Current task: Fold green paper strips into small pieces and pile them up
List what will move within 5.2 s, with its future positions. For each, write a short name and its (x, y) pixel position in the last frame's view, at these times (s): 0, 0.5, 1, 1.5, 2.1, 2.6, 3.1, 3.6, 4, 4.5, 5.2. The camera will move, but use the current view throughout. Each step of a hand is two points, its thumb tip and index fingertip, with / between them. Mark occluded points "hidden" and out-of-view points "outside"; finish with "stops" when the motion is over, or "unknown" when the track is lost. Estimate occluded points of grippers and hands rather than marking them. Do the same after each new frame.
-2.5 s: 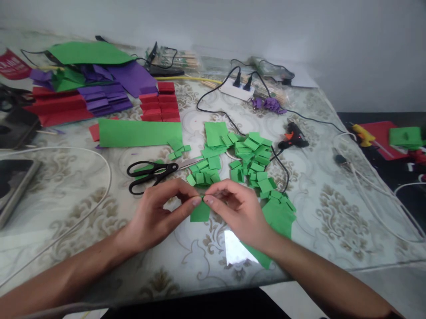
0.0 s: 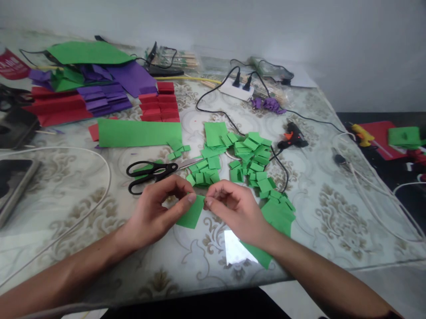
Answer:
small green paper strip: (192, 211) (192, 207) (196, 204) (200, 205) (201, 206) (201, 207) (200, 212) (201, 210) (200, 208) (200, 211) (200, 212)

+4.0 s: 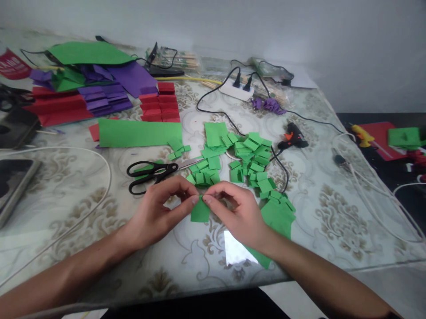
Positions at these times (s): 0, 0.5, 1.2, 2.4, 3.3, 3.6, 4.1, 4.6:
left hand: (197, 196)/(196, 201) (198, 199)/(197, 202) (197, 199)/(197, 204) (197, 199)/(197, 198) (193, 195)/(192, 194) (197, 198)/(195, 197) (193, 190)/(190, 190) (191, 186)/(190, 184)

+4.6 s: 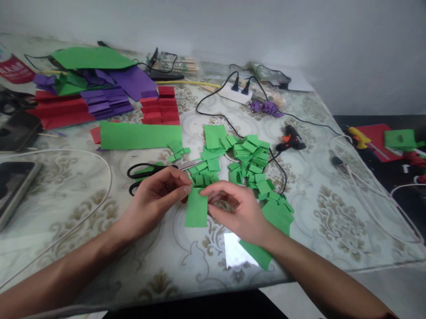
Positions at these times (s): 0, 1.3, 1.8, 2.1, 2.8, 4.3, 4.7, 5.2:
small green paper strip: (197, 207) (201, 199) stops
left hand: (190, 187)/(189, 186) (199, 194)/(190, 199) (197, 195)/(188, 201) (197, 196)/(189, 202) (197, 197)/(188, 203) (196, 197)/(192, 200) (197, 197)/(191, 200) (196, 196)/(188, 193)
right hand: (205, 207)/(201, 196) (200, 200)/(212, 198) (199, 200)/(212, 199) (199, 200)/(212, 199) (201, 200)/(211, 191) (199, 200)/(213, 196) stops

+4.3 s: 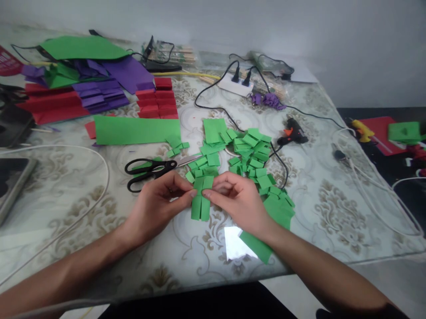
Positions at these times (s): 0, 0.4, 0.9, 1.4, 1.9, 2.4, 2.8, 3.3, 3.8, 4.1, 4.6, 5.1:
left hand: (196, 192)/(191, 196) (196, 192)/(191, 196) (196, 191)/(187, 189) (198, 195)/(201, 194) (199, 195)/(201, 194) (199, 193)/(200, 193) (197, 192)/(197, 191) (197, 192)/(197, 191) (198, 192)/(200, 190) stops
right hand: (198, 195)/(212, 191) (198, 196)/(213, 190) (198, 195)/(212, 190) (200, 191)/(211, 192) (198, 197)/(211, 191) (198, 197)/(209, 188) (199, 197)/(208, 186) (201, 193)/(209, 181) (202, 193)/(206, 190) stops

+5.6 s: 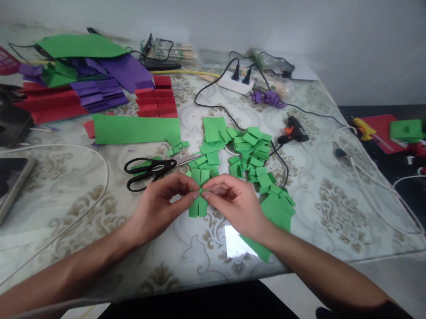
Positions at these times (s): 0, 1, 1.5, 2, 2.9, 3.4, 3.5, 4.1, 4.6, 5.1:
left hand: (198, 193)/(198, 193) (200, 193)/(201, 184) (198, 191)/(201, 182) (197, 191)/(202, 185) (198, 191)/(199, 187) (198, 190)/(198, 188) (197, 191)/(197, 188) (198, 191)/(198, 186) (198, 191)/(197, 186) (199, 192)/(194, 197)

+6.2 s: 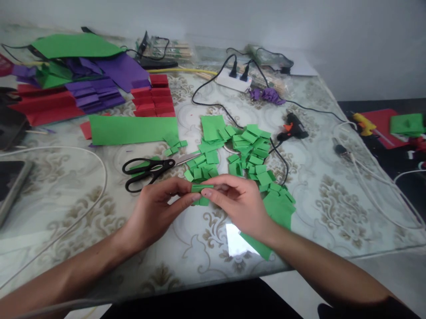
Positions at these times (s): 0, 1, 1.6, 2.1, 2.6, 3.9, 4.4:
right hand: (199, 192)/(201, 188) (210, 189)/(202, 178) (209, 192)/(203, 179) (210, 188)/(204, 182) (211, 187)/(204, 183) (203, 192)/(202, 185) (199, 195)/(202, 184)

